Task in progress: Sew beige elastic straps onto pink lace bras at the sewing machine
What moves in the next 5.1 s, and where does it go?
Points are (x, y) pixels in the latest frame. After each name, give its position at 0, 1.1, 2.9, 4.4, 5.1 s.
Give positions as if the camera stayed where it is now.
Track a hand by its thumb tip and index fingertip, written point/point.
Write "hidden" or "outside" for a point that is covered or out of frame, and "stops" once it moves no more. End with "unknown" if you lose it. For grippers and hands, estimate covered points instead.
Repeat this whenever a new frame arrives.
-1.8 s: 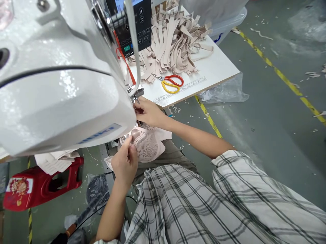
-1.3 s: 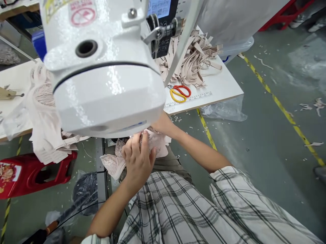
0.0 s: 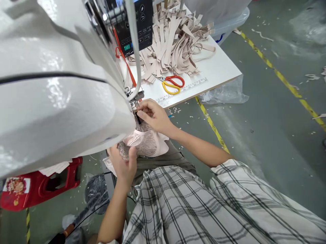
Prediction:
pink lace bra: (147, 142) (142, 144) (151, 155) (144, 159) (144, 152)
left hand: (133, 147)/(121, 135) (123, 146)/(126, 145) (119, 158)/(123, 157) unknown
right hand: (138, 114)/(138, 112) (139, 136)/(143, 128) (149, 156)/(145, 155) (149, 168)/(151, 163) (146, 158)/(143, 158)

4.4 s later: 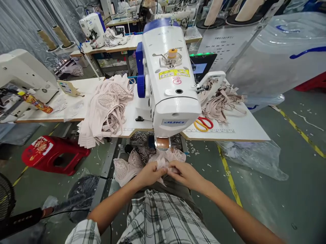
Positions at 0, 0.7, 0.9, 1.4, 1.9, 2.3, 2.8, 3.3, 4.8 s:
pink lace bra: (166, 161) (170, 154) (170, 154) (171, 154) (171, 152) (173, 152) (175, 152) (173, 151) (163, 144)
right hand: (169, 169)/(170, 168) (171, 159)/(168, 159) (171, 159)/(170, 161) (173, 163)/(172, 166) (177, 158)/(173, 157) (179, 163)/(176, 158) (176, 159)/(173, 160) (176, 156)/(175, 159) (172, 139)/(169, 139)

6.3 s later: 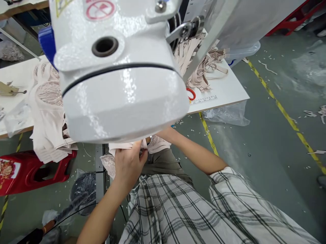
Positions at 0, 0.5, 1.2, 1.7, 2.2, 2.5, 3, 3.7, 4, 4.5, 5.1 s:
pink lace bra: (143, 144) (145, 144) (147, 141) (146, 143) (157, 147) (173, 153) (156, 154) (155, 148) (156, 146) (158, 142) (153, 152)
red and yellow scissors: (191, 95) (191, 95) (191, 95) (191, 95) (191, 95) (191, 95) (191, 95) (191, 95) (191, 95) (191, 95) (188, 107)
left hand: (144, 148)/(142, 134) (144, 148)/(143, 133) (145, 148)/(144, 132) (145, 150)/(139, 133) (168, 172)/(158, 154) (163, 178)/(164, 164) (151, 157)/(152, 165) (148, 155)/(150, 162) (148, 154)/(150, 161) (150, 152)/(149, 159) (141, 154)/(141, 160)

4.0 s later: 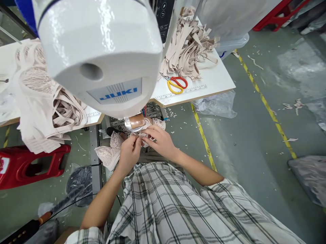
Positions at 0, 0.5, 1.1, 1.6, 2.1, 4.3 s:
pink lace bra: (147, 131) (149, 127) (144, 136) (142, 137) (138, 138) (133, 134)
red and yellow scissors: (175, 84) (175, 84) (178, 94) (157, 145) (161, 150) (176, 78)
left hand: (140, 138)/(142, 145) (141, 136)/(141, 144) (133, 137)/(133, 144) (134, 138)/(136, 144) (128, 138)/(130, 144) (148, 164)/(132, 130)
right hand: (144, 137)/(141, 134) (145, 139)/(145, 140) (178, 100)/(179, 96) (157, 151)/(154, 143) (160, 157)/(156, 145) (144, 119)/(146, 122)

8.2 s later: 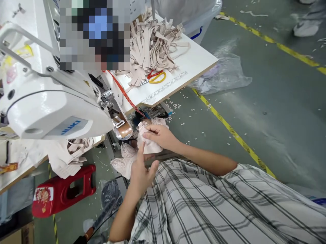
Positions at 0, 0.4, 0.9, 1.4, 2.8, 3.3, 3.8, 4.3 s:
pink lace bra: (150, 137) (146, 136) (143, 142) (153, 151) (143, 153) (155, 140) (147, 147) (145, 143)
beige elastic strap: hidden hidden hidden hidden hidden (139, 58) (144, 72) (144, 138)
left hand: (155, 160)/(142, 142) (141, 155)/(141, 138) (138, 162)/(140, 164) (157, 152)/(148, 146) (129, 146)/(133, 147) (146, 139)/(144, 147) (137, 141)/(136, 136) (145, 144)/(149, 147)
right hand: (143, 134)/(145, 137) (143, 150)/(150, 152) (145, 153)/(147, 157) (143, 156)/(144, 155) (134, 164)/(138, 162) (138, 67)/(138, 63) (141, 73)/(142, 77) (142, 140)/(139, 140)

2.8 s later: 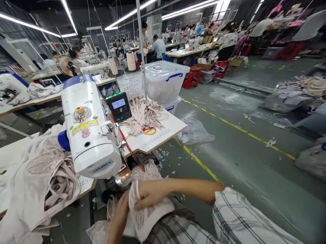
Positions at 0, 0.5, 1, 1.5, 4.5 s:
pink lace bra: (145, 200) (156, 185) (150, 191) (148, 187) (136, 187)
beige elastic strap: hidden (143, 118) (147, 127) (147, 181) hidden
left hand: (131, 191)/(132, 194) (148, 183)/(145, 193) (141, 184)/(140, 178) (148, 188)/(151, 193) (125, 177)/(129, 175)
right hand: (138, 213)/(140, 212) (142, 123)/(142, 120) (145, 128)/(146, 130) (145, 184)/(141, 183) (125, 159)/(126, 159)

